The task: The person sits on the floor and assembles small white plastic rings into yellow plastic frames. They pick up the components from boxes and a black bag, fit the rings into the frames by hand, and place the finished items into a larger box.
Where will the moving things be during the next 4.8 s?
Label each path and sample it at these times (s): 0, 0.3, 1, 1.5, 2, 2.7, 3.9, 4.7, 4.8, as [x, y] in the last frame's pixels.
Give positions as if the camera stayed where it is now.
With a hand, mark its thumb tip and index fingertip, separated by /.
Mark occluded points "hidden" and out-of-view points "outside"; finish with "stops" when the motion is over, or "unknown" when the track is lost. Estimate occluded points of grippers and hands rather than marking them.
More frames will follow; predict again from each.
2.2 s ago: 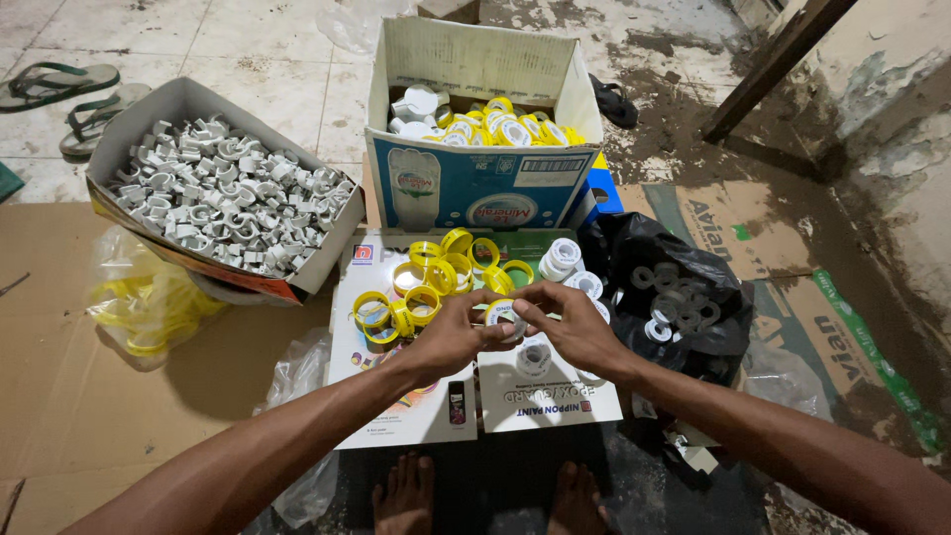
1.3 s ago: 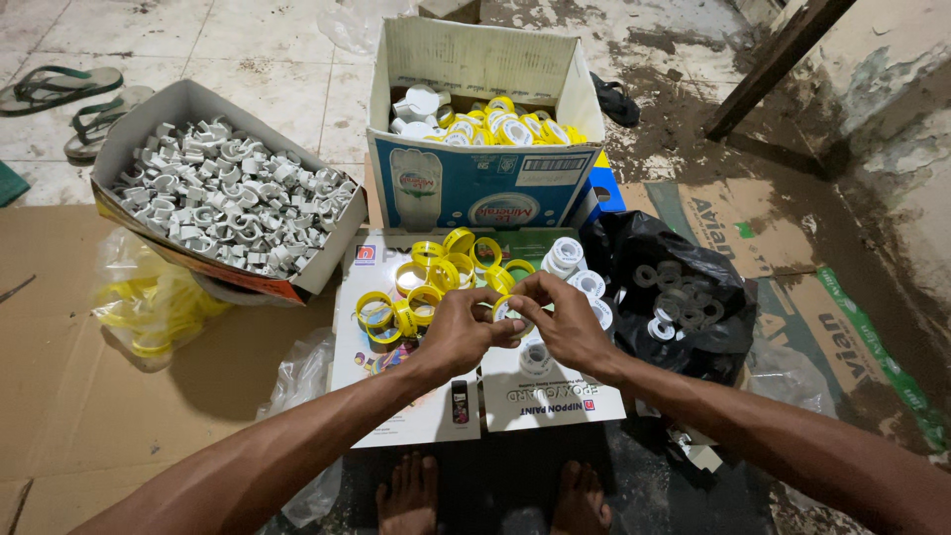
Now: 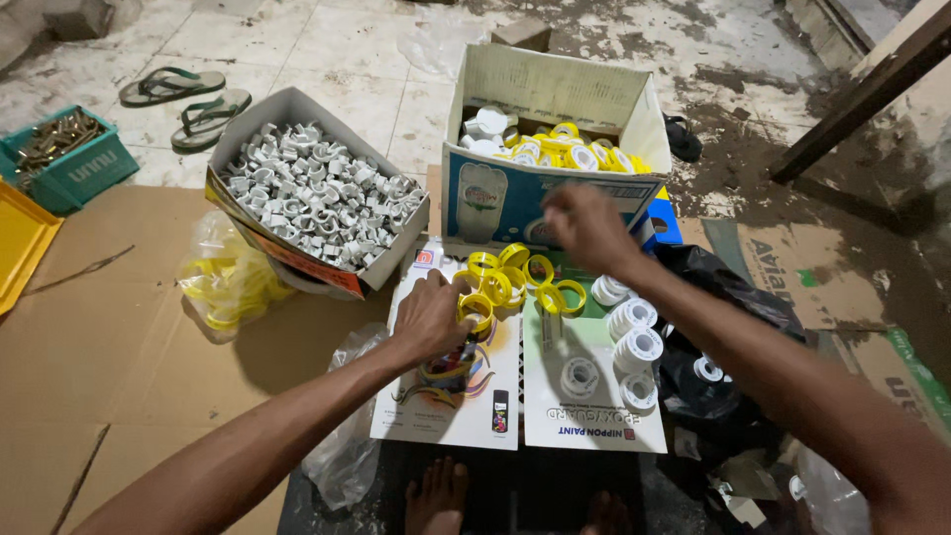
yellow plastic ring frame: hidden hidden hidden [510, 320] [531, 308] [559, 314] [555, 329] [559, 303] [564, 276]
white plastic ring: [580, 373] [580, 373] [581, 358] [575, 347] [573, 321] [577, 316] [557, 333] [559, 304] [567, 275]
yellow plastic ring frame: hidden hidden [476, 427] outside hidden hidden hidden hidden hidden
left hand: [472, 322]/[466, 293] [462, 333]/[471, 306] [497, 353]/[496, 309] [493, 361]/[512, 335] [527, 304]/[519, 315] [572, 328]/[562, 315] [560, 340]/[559, 317] [564, 303]/[544, 294] [549, 294]/[533, 293]
right hand: [543, 214]/[545, 206] [570, 379]/[556, 339] [579, 370]/[573, 343] [570, 361]/[568, 327] [570, 338]/[574, 299] [567, 330]/[571, 293] [560, 330]/[559, 312] [566, 298]/[567, 286] [571, 270]/[573, 257]

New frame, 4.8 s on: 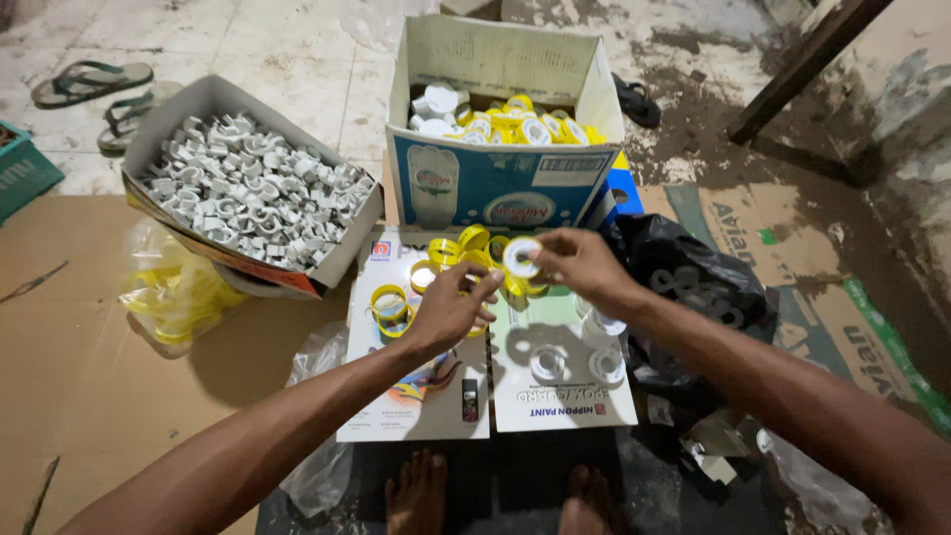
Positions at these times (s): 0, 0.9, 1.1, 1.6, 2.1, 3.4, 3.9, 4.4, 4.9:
white plastic ring: [547, 363] [547, 363] [547, 363] [547, 363] [541, 374] [554, 318] [543, 320] [539, 321] [535, 309]
left hand: [504, 279]/[490, 278] [511, 460]/[508, 454] outside outside outside [547, 322]/[537, 308] [543, 322]/[537, 302] [538, 323]/[535, 305] [533, 306]/[528, 295]
right hand: [526, 252]/[528, 238] [524, 167]/[522, 133] [505, 257]/[493, 238] [548, 378]/[524, 362] [544, 395]/[528, 362] [543, 333]/[540, 294] [550, 313]/[545, 290] [542, 314]/[541, 296] [539, 302]/[538, 281]

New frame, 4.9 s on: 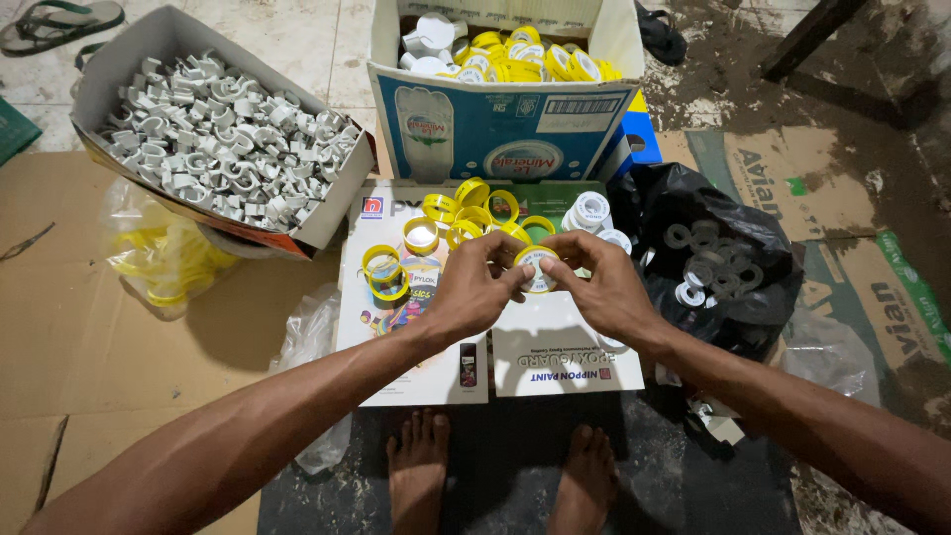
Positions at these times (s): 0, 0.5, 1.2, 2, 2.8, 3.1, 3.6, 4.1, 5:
yellow plastic ring frame: [536, 269] [528, 215] [484, 230] [527, 23] hidden hidden hidden hidden hidden
white plastic ring: [536, 270] [528, 212] [484, 230] [531, 17] hidden hidden hidden hidden hidden
yellow plastic ring frame: [473, 283] [473, 283] [473, 283] [473, 283] [492, 282] [500, 280] [514, 294] [505, 261] [517, 242]
white plastic ring: [612, 340] [612, 340] [612, 340] [612, 340] [614, 330] [609, 332] [534, 303] [513, 263] [518, 247]
left hand: [534, 268]/[529, 255] [509, 239]/[501, 240] [503, 237]/[500, 206] [467, 304]/[482, 268] [491, 259]/[505, 265] [486, 246]/[506, 269] [502, 252]/[524, 280] [519, 266]/[524, 247] [529, 256]/[530, 227]
right hand: [541, 263]/[540, 239] [519, 240]/[527, 185] [486, 258]/[473, 202] [525, 36]/outside [625, 354]/[617, 328] [609, 355]/[598, 325] [538, 322]/[534, 286] [515, 288]/[513, 235] [526, 235]/[528, 217]

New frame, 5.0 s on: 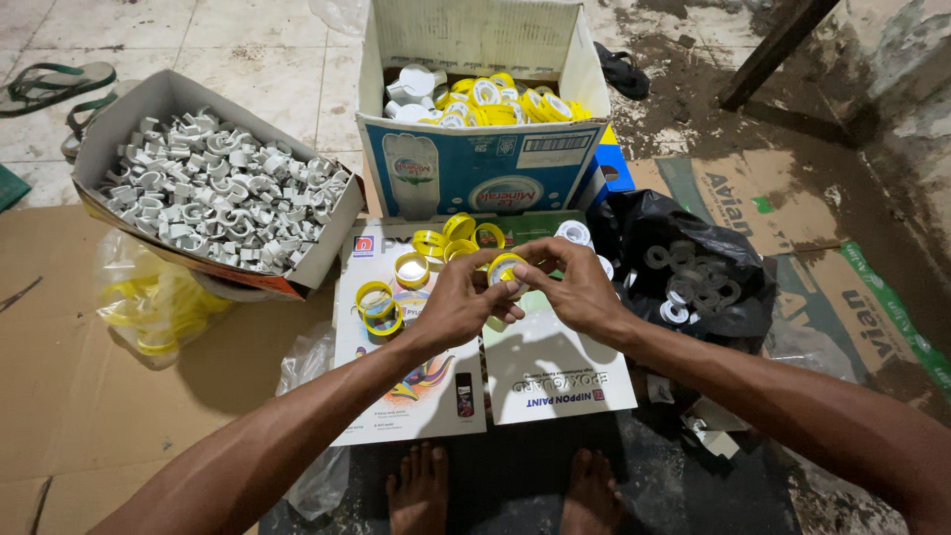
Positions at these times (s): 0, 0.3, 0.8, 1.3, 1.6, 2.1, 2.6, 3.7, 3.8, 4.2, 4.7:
yellow plastic ring frame: [505, 272] [509, 270] [513, 267] [530, 95] hidden hidden hidden hidden hidden hidden hidden
white plastic ring: [507, 276] [508, 273] [514, 265] [530, 89] hidden hidden hidden hidden hidden hidden hidden
yellow plastic ring frame: hidden hidden hidden [484, 289] [481, 318] [491, 310] [507, 310] [515, 302] [516, 303] [514, 299] [500, 277]
white plastic ring: [592, 302] [592, 302] [592, 302] [592, 302] [592, 302] [590, 313] [566, 308] [503, 309] [505, 309] [506, 303] [490, 280]
left hand: [517, 284]/[516, 257] [519, 279]/[514, 257] [501, 255]/[499, 259] [495, 317]/[495, 300] [478, 330]/[483, 286] [497, 332]/[488, 297] [512, 332]/[510, 299] [523, 307]/[518, 284] [523, 302]/[517, 281] [520, 299]/[515, 278] [507, 272]/[494, 258]
right hand: [513, 265]/[514, 248] [516, 265]/[515, 249] [506, 285]/[500, 234] [515, 113]/[539, 70] [534, 136]/[545, 101] [595, 335]/[582, 297] [562, 334]/[550, 287] [522, 297]/[518, 277] [522, 294]/[519, 276] [519, 292]/[518, 272] [499, 304]/[502, 247]

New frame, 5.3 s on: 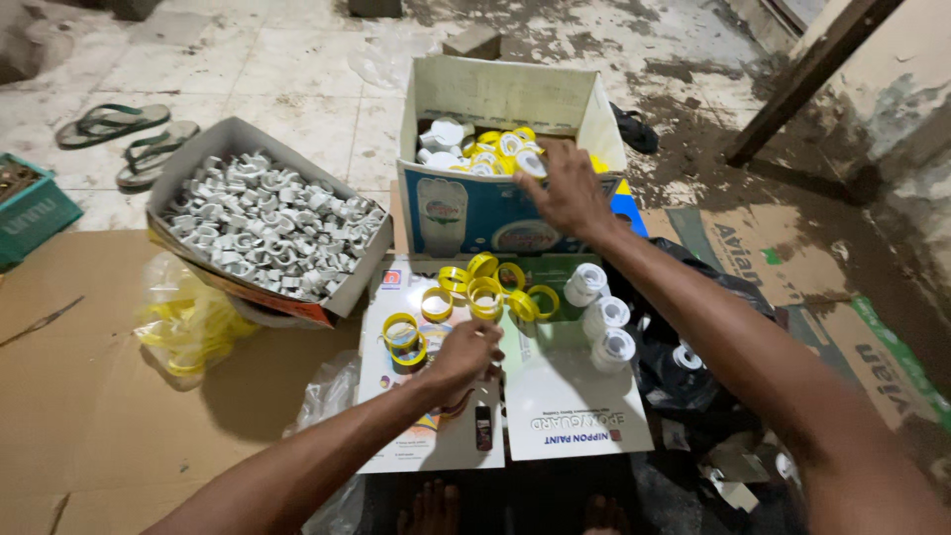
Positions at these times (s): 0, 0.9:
left hand: [498, 326]/[499, 335] [525, 330]/[517, 298]
right hand: [514, 175]/[536, 145] [597, 305]/[598, 290]

